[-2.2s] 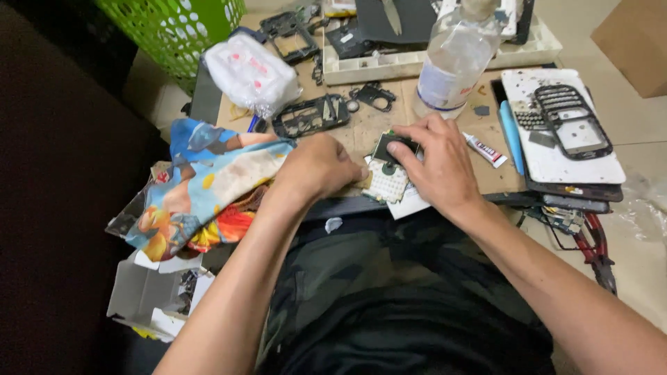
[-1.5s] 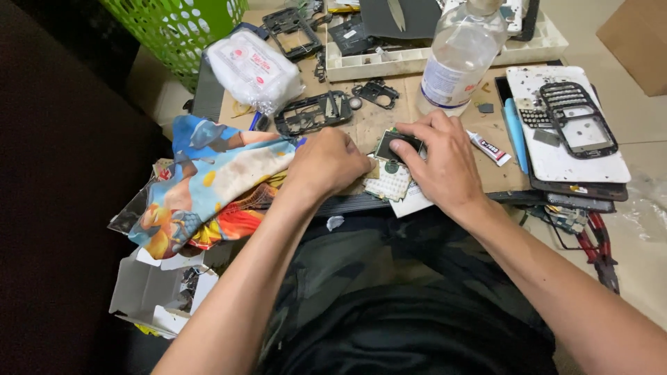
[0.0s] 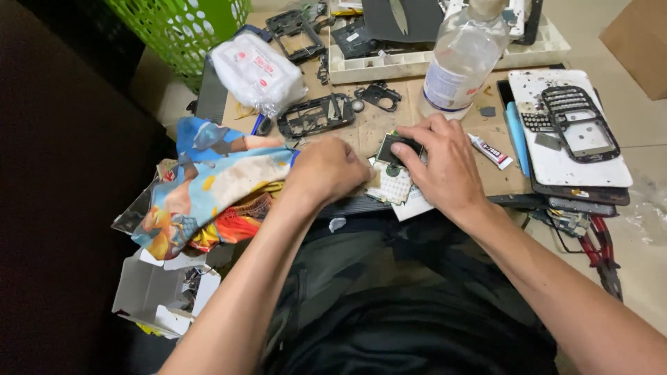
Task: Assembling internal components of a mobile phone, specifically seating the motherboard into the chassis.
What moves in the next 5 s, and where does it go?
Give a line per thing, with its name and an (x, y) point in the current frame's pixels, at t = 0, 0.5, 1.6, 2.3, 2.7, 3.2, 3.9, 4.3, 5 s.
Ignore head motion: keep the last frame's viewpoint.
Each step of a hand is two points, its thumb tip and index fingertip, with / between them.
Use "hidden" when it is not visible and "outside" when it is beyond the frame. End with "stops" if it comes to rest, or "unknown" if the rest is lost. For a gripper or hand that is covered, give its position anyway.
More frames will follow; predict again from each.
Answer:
left hand: (361, 177)/(354, 180) (357, 170)/(353, 176) (362, 175)/(349, 164) (381, 194)/(371, 175) (381, 185)/(372, 172) (378, 193)/(372, 176) (383, 186)/(369, 176) (387, 176)/(369, 166) (383, 175)/(378, 161)

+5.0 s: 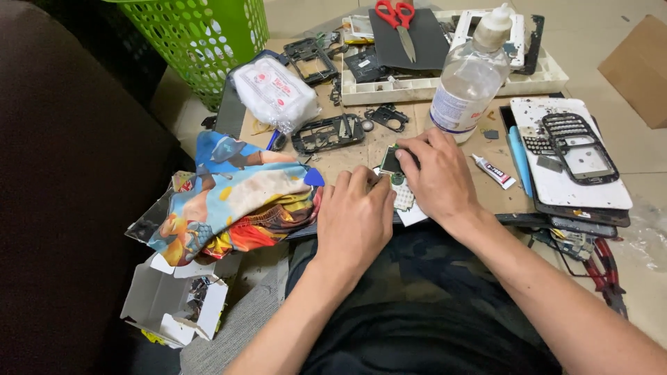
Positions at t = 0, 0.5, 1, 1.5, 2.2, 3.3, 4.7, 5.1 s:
left hand: (391, 192)/(387, 179) (390, 196)/(384, 180) (388, 193)/(384, 190) (392, 196)/(382, 193) (436, 242)/(393, 189) (440, 249)/(399, 195) (438, 253)/(401, 198) (446, 247)/(409, 200)

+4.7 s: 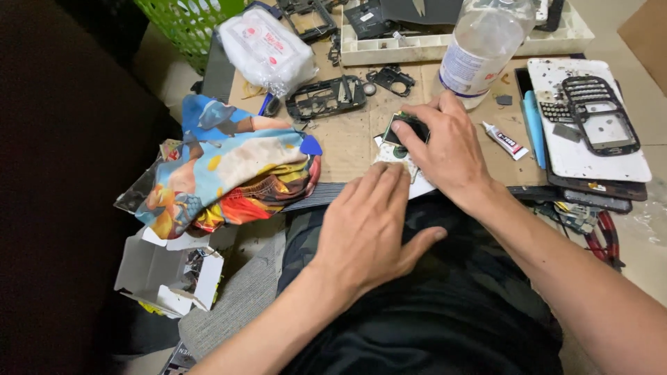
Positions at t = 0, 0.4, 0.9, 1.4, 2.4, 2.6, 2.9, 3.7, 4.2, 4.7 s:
left hand: (446, 229)/(407, 168) (455, 222)/(417, 171) (445, 227)/(416, 169) (447, 223)/(418, 168) (433, 222)/(410, 170) (437, 218)/(413, 169) (439, 219)/(409, 168) (434, 213)/(395, 156) (434, 217)/(391, 163) (434, 206)/(386, 157)

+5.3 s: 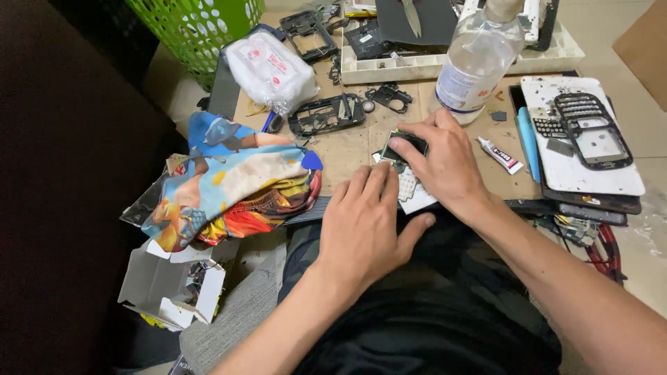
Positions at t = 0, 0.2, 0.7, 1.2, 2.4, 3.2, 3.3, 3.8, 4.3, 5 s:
left hand: (428, 220)/(390, 173) (432, 227)/(392, 181) (436, 225)/(390, 175) (438, 225)/(394, 182) (448, 247)/(410, 187) (452, 240)/(411, 181) (448, 242)/(410, 180) (453, 242)/(413, 190) (428, 221)/(379, 177) (417, 225)/(391, 179)

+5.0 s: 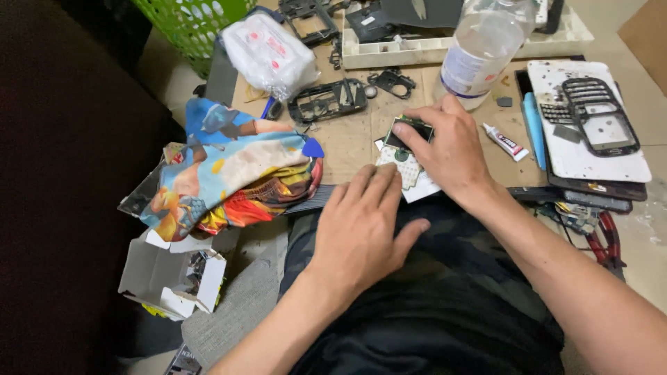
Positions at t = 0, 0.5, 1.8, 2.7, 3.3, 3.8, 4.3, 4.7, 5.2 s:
left hand: (420, 218)/(394, 173) (413, 221)/(392, 181) (425, 217)/(398, 182) (410, 203)/(387, 169) (422, 212)/(395, 172) (430, 213)/(395, 166) (430, 208)/(396, 169) (431, 206)/(390, 162) (412, 185)/(395, 178)
right hand: (399, 131)/(406, 119) (400, 135)/(407, 123) (400, 133)/(406, 123) (399, 129)/(400, 113) (404, 137)/(389, 126) stops

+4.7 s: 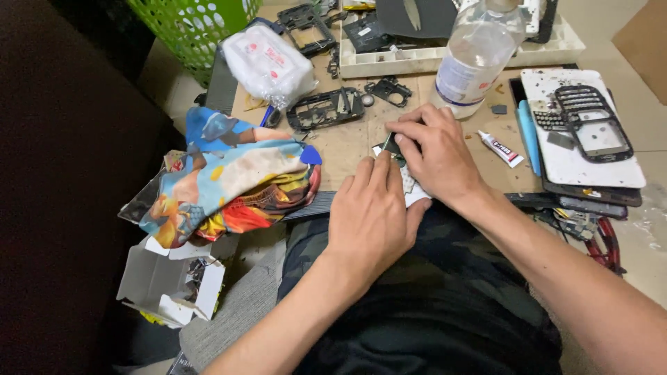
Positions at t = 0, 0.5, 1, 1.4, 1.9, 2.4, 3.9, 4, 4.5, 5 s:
phone motherboard with screen and white keypad: (400, 160) (402, 158) (400, 159) (401, 159) (401, 159) (400, 159) (400, 158) (398, 160) (402, 145) (384, 155)
left hand: (429, 207)/(389, 162) (411, 186)/(393, 179) (387, 171)/(375, 162) (371, 156)/(374, 156) (377, 153)/(368, 169) (378, 176)/(371, 168) (377, 169)/(372, 177) (363, 150)/(361, 161) (351, 126)/(351, 127) (352, 130)/(354, 129)
right hand: (400, 138)/(387, 129) (401, 138)/(389, 128) (400, 137)/(388, 127) (400, 137)/(388, 127) (400, 137)/(388, 127) (401, 137)/(388, 127) (399, 136)/(386, 122) (399, 136)/(387, 118) (420, 122)/(415, 94) (396, 138)/(392, 128)

